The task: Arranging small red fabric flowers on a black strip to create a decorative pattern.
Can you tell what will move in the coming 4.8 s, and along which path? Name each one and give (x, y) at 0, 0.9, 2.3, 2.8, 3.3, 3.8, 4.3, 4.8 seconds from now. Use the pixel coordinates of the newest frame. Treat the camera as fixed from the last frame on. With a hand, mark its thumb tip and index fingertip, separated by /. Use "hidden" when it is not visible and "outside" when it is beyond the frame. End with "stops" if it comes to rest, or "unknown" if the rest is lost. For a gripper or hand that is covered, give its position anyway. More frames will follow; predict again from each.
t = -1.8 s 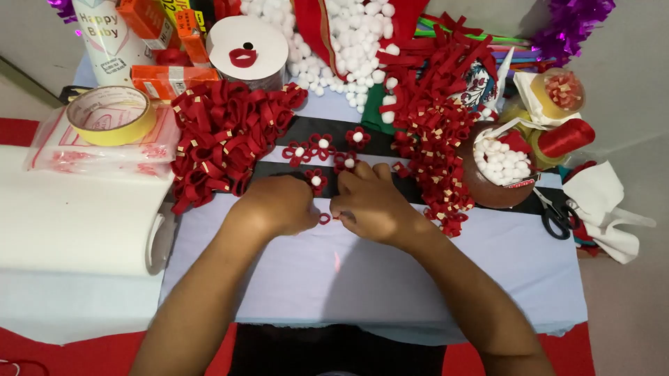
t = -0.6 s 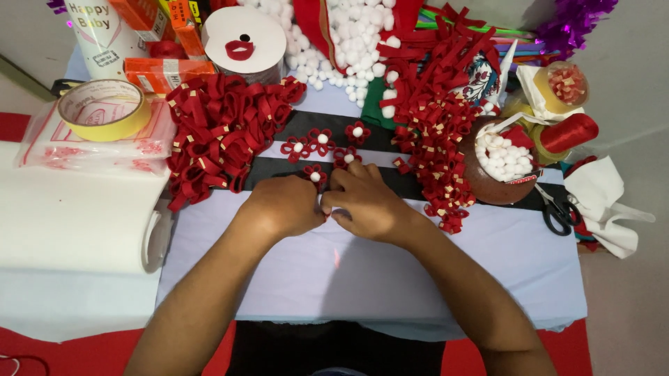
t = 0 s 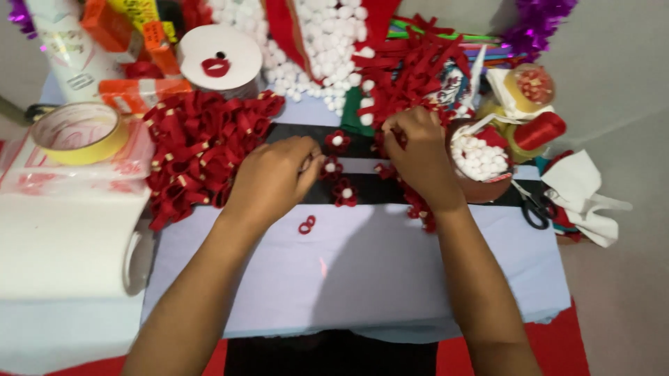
small red fabric loop: hidden hidden hidden hidden hidden (401, 140) (361, 176) (352, 183)
left hand: (317, 162)/(313, 158) (321, 163)/(320, 158) (334, 168)/(336, 151) (333, 165)/(337, 143) (328, 164)/(335, 142) (333, 166)/(339, 151) (343, 179)/(349, 168) (346, 188)/(345, 178)
right hand: (385, 134)/(386, 131) (374, 173)/(381, 167) (348, 160)/(341, 150) (382, 148)/(381, 141) (385, 176)/(388, 172) (399, 142)/(411, 144) (367, 179)/(359, 173) (352, 191)/(349, 183)

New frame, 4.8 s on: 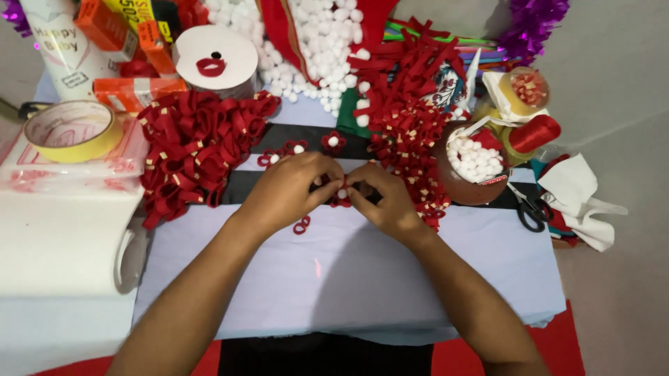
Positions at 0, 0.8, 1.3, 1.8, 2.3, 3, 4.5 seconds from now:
small red fabric loop: (345, 182) (313, 224) stops
left hand: (339, 187)/(339, 177) (295, 222)/(280, 243) (293, 216)/(277, 240) (320, 172)/(318, 167) (325, 177)/(322, 177) (325, 178)/(324, 176) (329, 177)/(327, 172)
right hand: (346, 190)/(343, 182) (320, 224)/(323, 227) (321, 226)/(323, 226) (420, 138)/(413, 135) (395, 164)/(397, 160) (398, 164)/(399, 162) (404, 148)/(396, 144)

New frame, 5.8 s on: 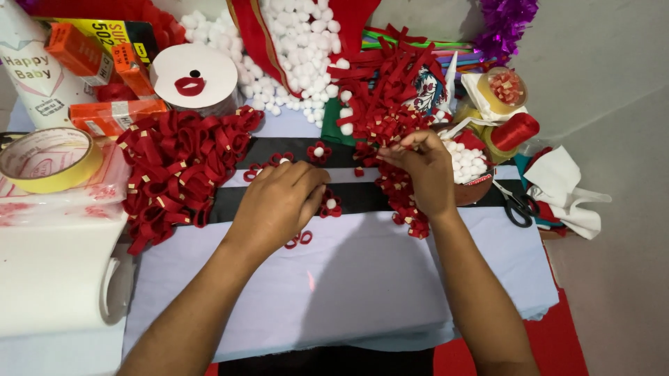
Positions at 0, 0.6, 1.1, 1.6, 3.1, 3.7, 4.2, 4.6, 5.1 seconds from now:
small red fabric loop: (395, 148) (399, 155) (340, 195) (342, 194) (340, 188) (334, 193) (308, 255) (307, 249) (306, 249)
left hand: (323, 189)/(323, 182) (322, 191)/(320, 183) (333, 198)/(332, 188) (332, 203)/(330, 196) (329, 191)/(330, 185) (326, 192)/(328, 181) (281, 219)/(273, 233) (277, 223)/(268, 246) (279, 227)/(268, 248)
right hand: (398, 150)/(402, 143) (400, 157)/(403, 152) (341, 201)/(341, 185) (339, 201)/(345, 188) (344, 193)/(345, 185) (336, 200)/(336, 191) (306, 258)/(309, 256) (309, 258)/(315, 253) (305, 256)/(311, 250)

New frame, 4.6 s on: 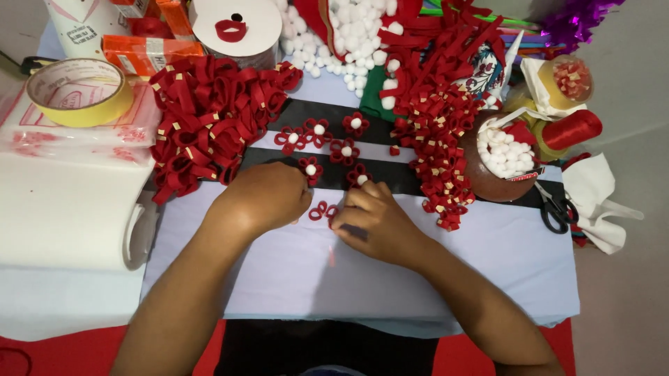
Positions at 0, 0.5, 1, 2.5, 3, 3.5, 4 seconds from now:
small red fabric loop: hidden hidden hidden (364, 190) (354, 190) (317, 230) (321, 226)
left hand: (305, 192)/(293, 214) (308, 196)/(293, 216) (349, 156)/(347, 146) (365, 198)/(368, 174) (356, 197)/(355, 179) (312, 231)/(323, 227) (307, 230)/(315, 218)
right hand: (333, 232)/(339, 229) (329, 229)/(336, 225) (441, 134)/(436, 139) (369, 195)/(368, 180) (382, 173)/(374, 175) (382, 164)/(373, 174) (387, 163)/(376, 172)

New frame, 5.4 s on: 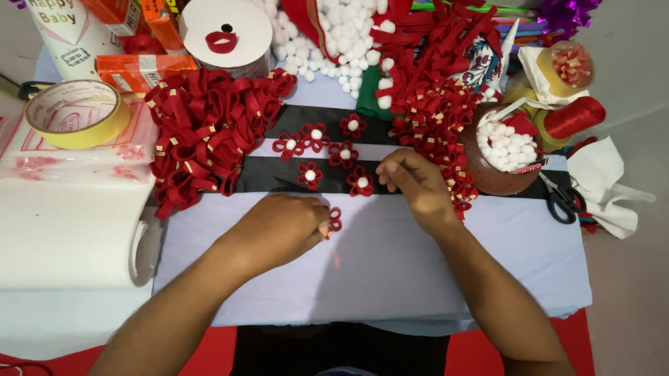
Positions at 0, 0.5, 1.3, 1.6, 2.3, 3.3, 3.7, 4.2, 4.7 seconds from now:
small red fabric loop: hidden hidden (317, 219) (317, 219) (318, 219) (321, 204) stops
small red fabric loop: (334, 213) (334, 213) (334, 213) (334, 213) (330, 215) (330, 199) stops
small red fabric loop: (334, 225) (334, 225) (334, 225) (334, 225) (332, 227) (332, 208) stops
left hand: (317, 234)/(319, 233) (319, 231)/(317, 235) (338, 197)/(331, 187) (317, 209)/(316, 200) (315, 219)/(319, 210) (316, 201)/(315, 198) (318, 200)/(316, 196) (319, 195)/(318, 195) (321, 194)/(322, 194)
right hand: (391, 162)/(380, 174) (389, 163)/(378, 175) (383, 171)/(378, 167) (426, 134)/(429, 128) (331, 224)/(333, 220) (334, 201)/(338, 203) (333, 201)/(338, 201) (334, 203)/(339, 203) (334, 203)/(340, 206)

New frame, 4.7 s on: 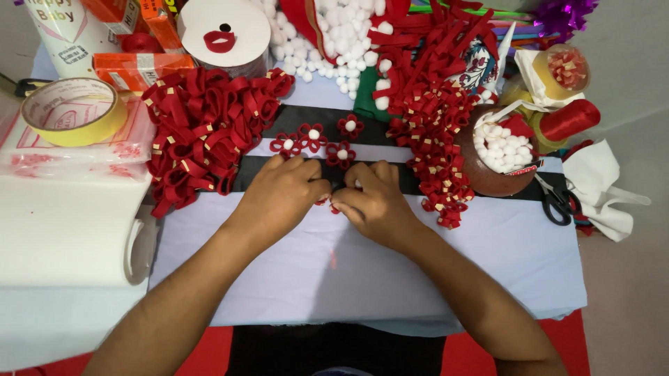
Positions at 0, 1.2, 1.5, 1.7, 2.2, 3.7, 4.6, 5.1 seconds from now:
left hand: (321, 193)/(322, 193) (322, 193)/(319, 185) (321, 193)/(332, 190) (317, 190)/(328, 187) (307, 187)/(314, 185) (306, 187)/(317, 185) (317, 195)/(324, 202) (316, 196)/(322, 200)
right hand: (334, 201)/(340, 205) (335, 215)/(342, 212) (339, 213)/(343, 211) (342, 202)/(346, 200) (342, 193)/(348, 195) (371, 170)/(372, 178) (337, 211)/(346, 211) (344, 207)/(348, 208)

